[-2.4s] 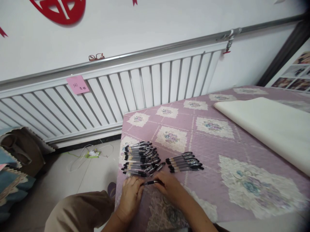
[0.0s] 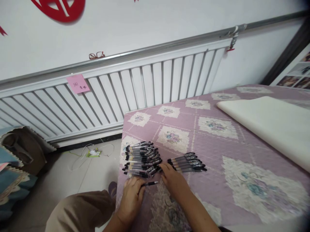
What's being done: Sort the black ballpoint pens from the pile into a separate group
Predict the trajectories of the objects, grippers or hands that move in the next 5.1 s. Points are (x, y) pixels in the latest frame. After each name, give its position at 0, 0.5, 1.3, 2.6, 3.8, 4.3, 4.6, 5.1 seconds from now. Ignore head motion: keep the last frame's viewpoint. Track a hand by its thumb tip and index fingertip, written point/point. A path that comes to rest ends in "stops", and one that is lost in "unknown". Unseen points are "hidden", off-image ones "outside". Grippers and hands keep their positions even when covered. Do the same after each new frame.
black ballpoint pen: (145, 184) (145, 184) (147, 184) (146, 187) (192, 183) (195, 177) (193, 177) (192, 175)
right hand: (164, 174)/(158, 165) (164, 179)/(163, 180) (161, 185)/(157, 184) (152, 187)/(149, 186) (208, 180)/(206, 172) (213, 183)/(207, 178) (209, 179)/(204, 175) (204, 175)/(202, 170)

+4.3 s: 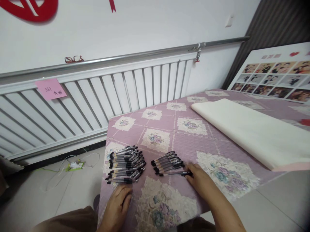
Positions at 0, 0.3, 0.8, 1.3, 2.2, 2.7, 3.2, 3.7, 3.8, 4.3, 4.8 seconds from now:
black ballpoint pen: (120, 181) (120, 181) (120, 181) (119, 182) (119, 194) stops
left hand: (130, 194)/(133, 191) (130, 195)/(133, 191) (127, 193)/(130, 187) (126, 192)/(129, 182) (125, 193)/(130, 185) (126, 191)/(130, 188) (126, 193)/(131, 190) (127, 194)/(132, 191) (127, 194)/(132, 191) (127, 194)/(131, 185) (128, 193)/(132, 190)
right hand: (189, 175)/(184, 173) (186, 173)/(182, 170) (182, 169)/(180, 165) (147, 176)/(145, 177) (138, 179)/(137, 181) (140, 183)/(138, 183) (140, 190)/(137, 190) (138, 191)/(133, 192) stops

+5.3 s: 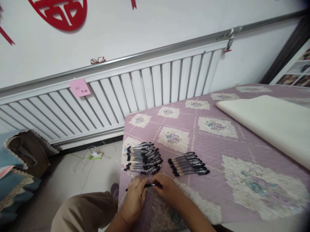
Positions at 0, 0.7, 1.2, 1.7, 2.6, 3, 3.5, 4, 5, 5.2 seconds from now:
left hand: (144, 188)/(149, 179) (145, 188)/(150, 184) (146, 189)/(150, 184) (146, 189)/(150, 185) (145, 186)/(149, 186) (146, 186)/(149, 185) (145, 186)/(149, 184) (145, 186)/(149, 185) (141, 184)/(145, 180) (142, 184)/(146, 178)
right hand: (156, 187)/(153, 186) (154, 185)/(152, 186) (154, 187)/(153, 186) (153, 188)/(151, 188) (157, 186)/(154, 181) (157, 185)/(156, 183) (157, 184)/(159, 187) (158, 184)/(158, 186) (157, 173)/(153, 168) (157, 175)/(155, 173)

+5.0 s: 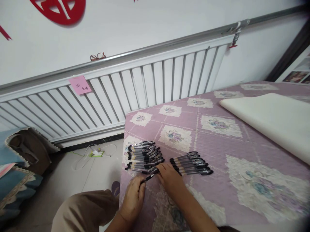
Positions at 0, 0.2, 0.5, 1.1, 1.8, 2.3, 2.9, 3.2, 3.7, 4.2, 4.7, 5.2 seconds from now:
black ballpoint pen: (143, 181) (144, 181) (144, 181) (145, 182) (148, 183) (148, 186) (149, 187) (152, 189) (192, 175) (195, 179) stops
left hand: (143, 184)/(147, 179) (143, 184)/(147, 178) (145, 184)/(149, 179) (145, 184)/(148, 183) (146, 185)/(149, 184) (148, 186)/(151, 185) (148, 188)/(152, 187) stops
right hand: (159, 173)/(155, 168) (159, 175)/(157, 173) (160, 177)/(158, 176) (170, 177)/(164, 174) (162, 183)/(157, 183) (157, 186)/(152, 183) (158, 187)/(152, 186) (162, 190)/(156, 189) (206, 178)/(199, 175) (212, 181)/(204, 176) (218, 181)/(212, 172) (214, 180)/(211, 171)

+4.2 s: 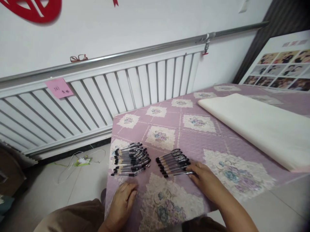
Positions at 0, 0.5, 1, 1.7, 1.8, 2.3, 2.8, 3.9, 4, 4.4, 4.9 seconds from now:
black and clear pen cap: hidden hidden hidden hidden hidden hidden hidden hidden hidden (140, 172) (148, 178)
right hand: (191, 173)/(185, 170) (196, 173)/(192, 165) (194, 172)/(191, 165) (191, 171)/(188, 162) (190, 171)/(188, 162) (170, 167)/(170, 154) (156, 173)/(157, 158) (148, 172)/(144, 166) (143, 173)/(139, 168) (141, 173)/(138, 173) (151, 171)/(151, 171)

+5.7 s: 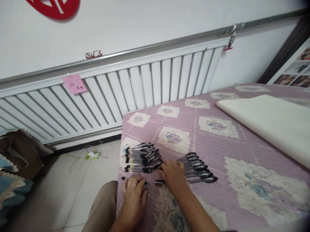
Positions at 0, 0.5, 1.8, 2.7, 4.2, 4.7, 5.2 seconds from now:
black ballpoint pen: (136, 180) (135, 182) (130, 188) (130, 188) (130, 191) stops
left hand: (142, 190)/(146, 179) (142, 190)/(148, 182) (141, 187)/(146, 188) (140, 188)/(146, 185) (141, 192)/(147, 190) stops
right hand: (162, 170)/(162, 170) (161, 168)/(160, 169) (154, 187)/(151, 185) (149, 189)/(150, 186) (146, 193)/(146, 189) (146, 193)/(146, 190) (144, 193)/(144, 193)

